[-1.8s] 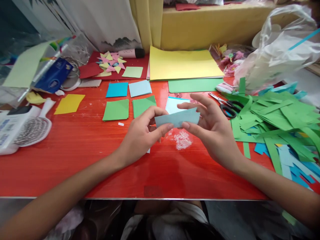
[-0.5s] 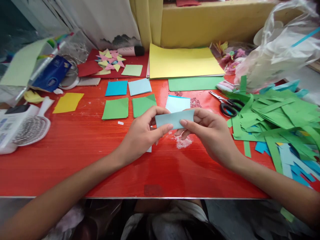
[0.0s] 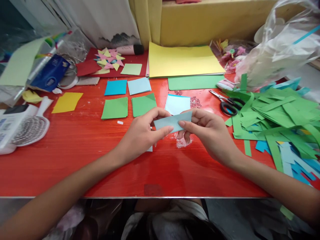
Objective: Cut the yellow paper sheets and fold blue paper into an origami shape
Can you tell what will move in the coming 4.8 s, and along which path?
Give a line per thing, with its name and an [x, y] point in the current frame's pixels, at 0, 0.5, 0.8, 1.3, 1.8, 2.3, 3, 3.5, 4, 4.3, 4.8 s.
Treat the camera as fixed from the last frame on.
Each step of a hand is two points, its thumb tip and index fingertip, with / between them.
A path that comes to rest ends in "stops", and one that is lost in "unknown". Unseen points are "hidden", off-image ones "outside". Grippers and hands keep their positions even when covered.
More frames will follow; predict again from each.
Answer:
light blue paper: [173, 123] [174, 138] [171, 137] [173, 138] [174, 140] [174, 141] [173, 135] [172, 131] stops
left hand: [174, 127]/[170, 122] [176, 129]/[169, 132] [174, 121]/[167, 127] [172, 122]/[165, 129] [170, 120]/[163, 132] [172, 120]/[162, 135] [168, 119]/[163, 128] [166, 116]/[162, 125] stops
right hand: [180, 122]/[181, 125] [175, 128]/[177, 115] [172, 126]/[172, 125] [172, 126]/[182, 136] [172, 126]/[184, 138] [171, 128]/[179, 138] [169, 137]/[176, 145] [170, 133]/[180, 142] [171, 135]/[172, 137] [171, 138]/[170, 141] [172, 139]/[168, 142]

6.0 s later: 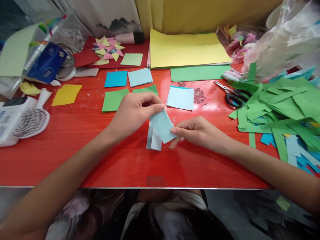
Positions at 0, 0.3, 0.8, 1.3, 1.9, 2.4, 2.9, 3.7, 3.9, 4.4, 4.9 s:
light blue paper: [163, 125] [137, 110] [133, 125] stops
light blue paper: [181, 98] [181, 98] [181, 98] [179, 96] [180, 102] [176, 98] [178, 101] [178, 108] [178, 109] [178, 119] [176, 146]
left hand: [165, 106]/[162, 112] [144, 88]/[140, 95] [140, 89]/[142, 96] [146, 95]/[147, 101] [157, 112]/[170, 110] [164, 103]/[162, 106] [165, 103]/[161, 98] [172, 112]/[168, 101] [171, 113]/[168, 102] [173, 123]/[168, 128] [176, 123]/[174, 125]
right hand: [170, 131]/[172, 144] [172, 128]/[175, 142] [181, 110]/[183, 91] [190, 100]/[183, 101] [203, 84]/[179, 106] [185, 106]/[176, 100] [182, 112]/[178, 104] [183, 109]/[181, 111] [183, 109]/[180, 112] [181, 109]/[182, 112] [173, 133]/[178, 137]

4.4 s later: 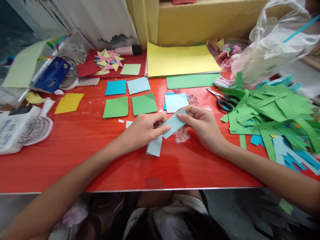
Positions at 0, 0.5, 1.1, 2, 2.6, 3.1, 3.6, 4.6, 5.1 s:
light blue paper: [173, 124] [171, 148] [175, 144] [177, 133] [175, 131] [175, 134] [175, 133] [172, 148] [161, 124]
left hand: [170, 128]/[165, 132] [172, 127]/[170, 129] [174, 127]/[170, 128] [170, 124]/[166, 126] [170, 121]/[165, 125] [172, 121]/[167, 127] [171, 121]/[168, 126] [174, 128]/[170, 132] [158, 107]/[154, 112]
right hand: [176, 114]/[177, 117] [169, 136]/[174, 140] [170, 132]/[177, 136] [173, 122]/[179, 123] [174, 119]/[188, 132] [171, 121]/[182, 131] [172, 121]/[182, 132] [166, 135]/[179, 143] [170, 129]/[172, 140]

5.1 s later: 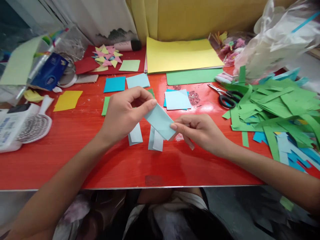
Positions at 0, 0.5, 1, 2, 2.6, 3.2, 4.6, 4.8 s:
light blue paper: [160, 121] [139, 116] [153, 140] stops
light blue paper: [177, 100] [177, 100] [176, 102] [172, 107] [174, 106] [176, 110] [175, 115] [175, 115]
left hand: [157, 103]/[153, 108] [141, 100]/[137, 102] [141, 102]/[147, 101] [158, 113]/[166, 111] [163, 107]/[158, 112] [170, 117]/[165, 103] [169, 119]/[167, 110] [170, 120]/[167, 110]
right hand: [170, 126]/[171, 137] [185, 104]/[182, 104] [178, 110]/[176, 96] [185, 101]/[172, 98] [186, 101]/[173, 101] [178, 110]/[175, 109] [177, 112]/[177, 113] [178, 111]/[176, 114]

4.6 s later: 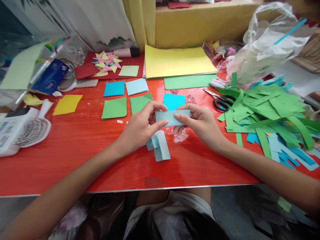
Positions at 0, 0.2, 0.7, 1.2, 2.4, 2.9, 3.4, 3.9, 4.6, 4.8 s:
light blue paper: [173, 118] [173, 118] [172, 120] [171, 121] [174, 135] [170, 143] [138, 98] [154, 121] stops
bright blue paper: [174, 101] [174, 101] [174, 101] [174, 101] [174, 101] [174, 101] [174, 101] [173, 104] [165, 110] [164, 103]
left hand: [167, 122]/[165, 113] [168, 122]/[165, 114] [167, 121]/[165, 115] [166, 120]/[167, 115] [165, 122]/[161, 127] [166, 122]/[161, 129] [125, 86]/[124, 95] [138, 95]/[139, 99] [154, 106]/[158, 106] [151, 105]/[155, 102]
right hand: [174, 115]/[174, 116] [175, 114]/[174, 117] [174, 115]/[174, 119] [173, 116]/[173, 119] [171, 121]/[176, 129] [166, 134]/[179, 141] [170, 127]/[170, 136] [177, 112]/[174, 101] [177, 114]/[171, 107] [185, 96]/[173, 111]

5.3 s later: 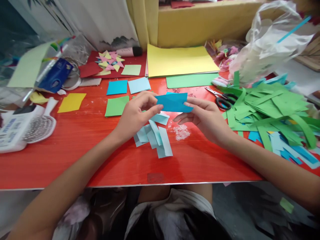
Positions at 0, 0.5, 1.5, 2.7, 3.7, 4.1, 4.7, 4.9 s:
bright blue paper: [173, 103] [174, 102] [174, 112] [175, 118] [176, 130] [173, 135] [164, 128] [158, 118]
left hand: [162, 106]/[155, 111] [163, 115]/[160, 110] [170, 124]/[170, 108] [171, 128]/[174, 110] [170, 119]/[167, 122] [170, 119]/[168, 125] [162, 109]/[160, 116] [154, 98]/[151, 106]
right hand: [183, 102]/[176, 103] [180, 109]/[178, 100] [180, 109]/[179, 109] [176, 113]/[179, 115] [176, 115]/[180, 120] [172, 123]/[179, 126] [169, 130]/[178, 130] [169, 128]/[179, 130]

